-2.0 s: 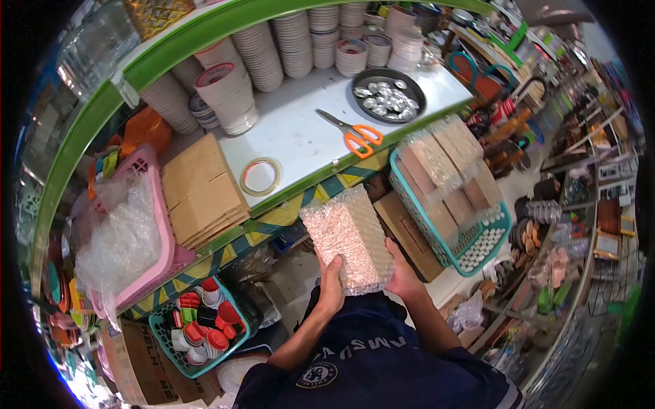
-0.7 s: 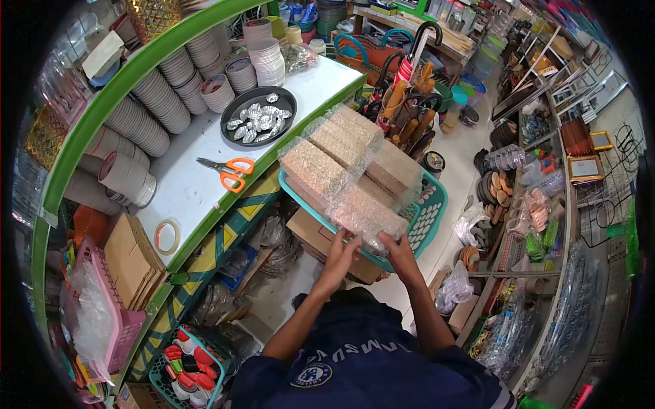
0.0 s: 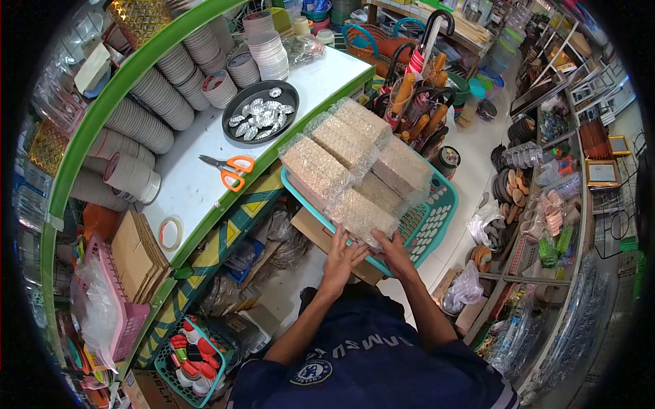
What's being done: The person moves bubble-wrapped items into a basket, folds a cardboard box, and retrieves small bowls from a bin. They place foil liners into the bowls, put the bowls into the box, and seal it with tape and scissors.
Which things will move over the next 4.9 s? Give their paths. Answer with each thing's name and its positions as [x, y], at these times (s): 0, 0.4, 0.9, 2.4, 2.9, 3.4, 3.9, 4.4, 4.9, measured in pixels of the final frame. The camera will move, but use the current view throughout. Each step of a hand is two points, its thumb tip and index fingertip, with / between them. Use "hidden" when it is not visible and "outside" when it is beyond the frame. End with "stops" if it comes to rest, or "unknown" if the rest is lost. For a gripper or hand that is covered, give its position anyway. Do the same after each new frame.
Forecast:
left hand: [351, 241]/[339, 225] [347, 249]/[341, 232] [358, 248]/[352, 225] [359, 242]/[356, 223] [358, 245]/[355, 223] [343, 248]/[344, 226] [217, 254]/[218, 247] [175, 276]/[158, 263] [169, 277]/[161, 265]
right hand: [375, 231]/[382, 223] [370, 234]/[378, 227] [365, 234]/[374, 225] [367, 231]/[376, 217] [365, 231]/[375, 212] [366, 221]/[372, 206] [239, 232]/[237, 229] [154, 255]/[148, 237] [147, 251]/[147, 243]

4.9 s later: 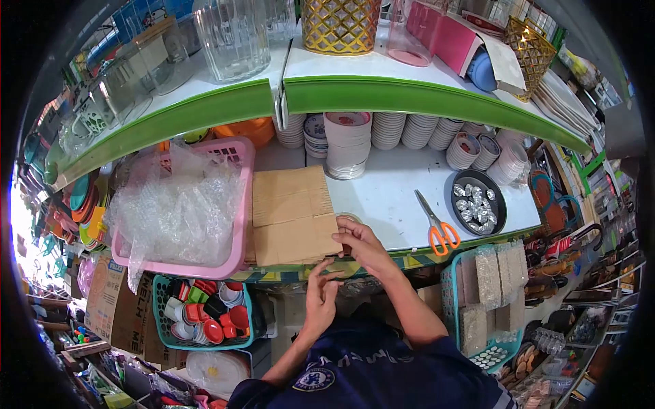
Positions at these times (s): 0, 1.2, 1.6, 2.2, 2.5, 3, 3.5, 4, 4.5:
small cardboard box: [295, 216] [394, 211] [385, 211] [403, 212] [399, 213] [404, 224] [401, 213] stops
left hand: [334, 280]/[328, 259] [362, 225]/[361, 213] [369, 235]/[359, 220] [393, 243]/[364, 202] [384, 236]/[358, 206] [392, 239]/[371, 201] [389, 233]/[381, 206] [382, 220]/[376, 205] [386, 217]/[379, 197]
right hand: [332, 238]/[327, 224] [437, 217]/[442, 208] [423, 220]/[427, 207] [430, 222]/[432, 200] [427, 224]/[436, 199] [415, 240]/[429, 214] [423, 229]/[430, 203] [430, 227]/[429, 205] [434, 226]/[435, 200]

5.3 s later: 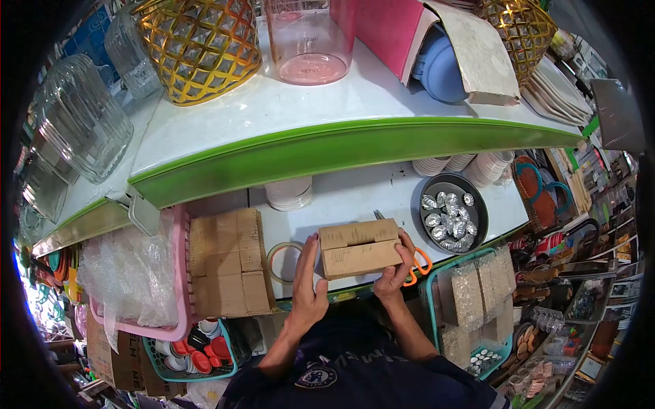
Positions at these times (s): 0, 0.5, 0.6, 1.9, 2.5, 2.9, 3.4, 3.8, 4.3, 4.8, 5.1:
roll of clear tape: [287, 263] [289, 259] [293, 257] [321, 284] [316, 284] [313, 286] [315, 291] [314, 304] [306, 300] [307, 298] [312, 300]
left hand: [326, 273]/[321, 246] [306, 283]/[309, 256] [305, 281]/[305, 254] [335, 312]/[321, 301] [345, 309]/[332, 304] [335, 308]/[324, 306] [333, 311]/[325, 307] [326, 327]/[314, 323] [316, 308]/[302, 273] [315, 304]/[301, 271] [313, 300]/[311, 288]
right hand: [390, 267]/[397, 243] [389, 267]/[399, 242] [390, 267]/[401, 241] [330, 313]/[324, 298] [333, 310]/[325, 301] [330, 300]/[327, 285] [334, 296]/[337, 292] [340, 292]/[346, 292] [321, 303]/[324, 298] [319, 305]/[320, 299] [329, 308]/[326, 301]

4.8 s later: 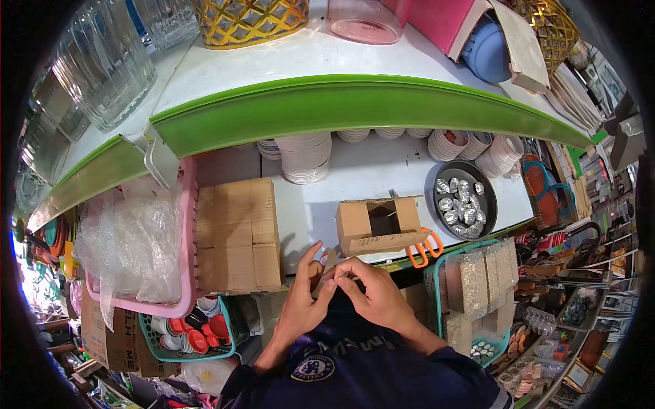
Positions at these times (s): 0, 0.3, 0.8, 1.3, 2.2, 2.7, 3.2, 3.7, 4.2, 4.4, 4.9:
roll of clear tape: [323, 273] [331, 274] [340, 274] [336, 265] [325, 270] [320, 277] [317, 267] [313, 246] [322, 246] stops
orange-handled scissors: [418, 236] [418, 236] [417, 237] [426, 241] [377, 286] [364, 290] [404, 276] [439, 244] [419, 237] [418, 236] [425, 226]
left hand: [331, 280]/[318, 244] [329, 276]/[327, 263] [329, 268]/[330, 269] [319, 275]/[320, 275] [309, 275]/[310, 274] [325, 282]/[327, 281] [340, 292]/[309, 261] [359, 291]/[338, 246] [356, 290]/[315, 236] [359, 288]/[311, 235] [381, 286]/[330, 221]
right hand: [337, 280]/[339, 274] [348, 283]/[345, 276] [422, 243]/[429, 232] [424, 251]/[429, 235] [393, 302]/[387, 272] [383, 309]/[375, 280] [405, 299]/[411, 265] [433, 255]/[444, 237] [418, 243]/[427, 226] [417, 240]/[426, 224] [419, 265]/[425, 253]

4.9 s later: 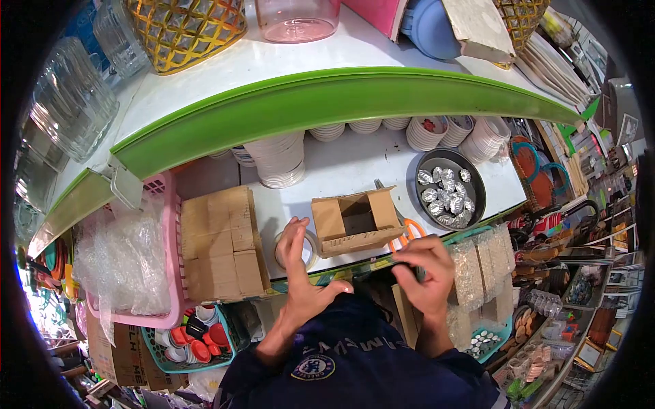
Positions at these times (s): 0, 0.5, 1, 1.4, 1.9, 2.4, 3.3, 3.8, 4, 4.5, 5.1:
left hand: [358, 286]/[297, 224] [369, 287]/[320, 223] [328, 232]/[313, 197] [325, 231]/[324, 218] [324, 232]/[326, 224] [326, 239]/[328, 227] [332, 245]/[320, 232] [331, 247]/[322, 240] stops
right hand: [395, 262]/[401, 249] [367, 278]/[369, 267] [391, 253]/[394, 246] [385, 250]/[387, 242] [384, 249]/[385, 241] [383, 245]/[385, 237] [330, 224]/[331, 217] [326, 224]/[331, 219] [326, 225]/[331, 217] [325, 219]/[332, 201] [323, 215]/[327, 195]

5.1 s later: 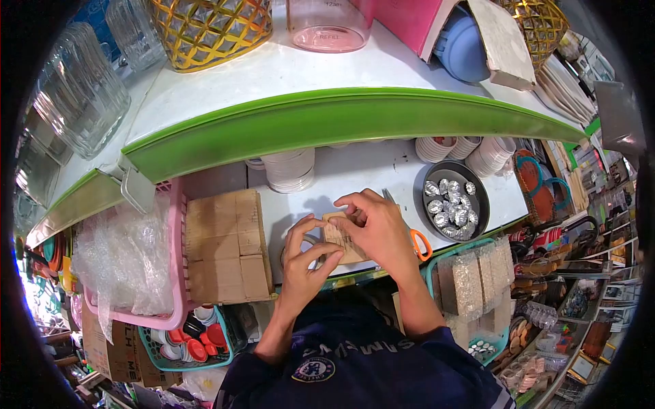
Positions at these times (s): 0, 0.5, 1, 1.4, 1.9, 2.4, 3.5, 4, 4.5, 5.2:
small cardboard box: [362, 234] [362, 234] [363, 233] [363, 233] [364, 233] [363, 234] [364, 233] [363, 236] [358, 233] [358, 269]
left hand: [338, 256]/[335, 247] [340, 255]/[337, 247] [340, 253]/[331, 239] [339, 253]/[331, 234] [340, 253]/[325, 219] [338, 252]/[333, 239] [335, 247]/[332, 245] [351, 263]/[345, 243] [336, 252]/[324, 236] [317, 233]/[329, 229]
right hand: [335, 224]/[339, 204] [336, 229]/[336, 201] [334, 226]/[337, 202] [338, 245]/[332, 208] [334, 231]/[337, 203] [340, 241]/[335, 207] [349, 220]/[340, 203] [354, 225]/[343, 213] [427, 231]/[427, 224] [390, 266]/[385, 250]

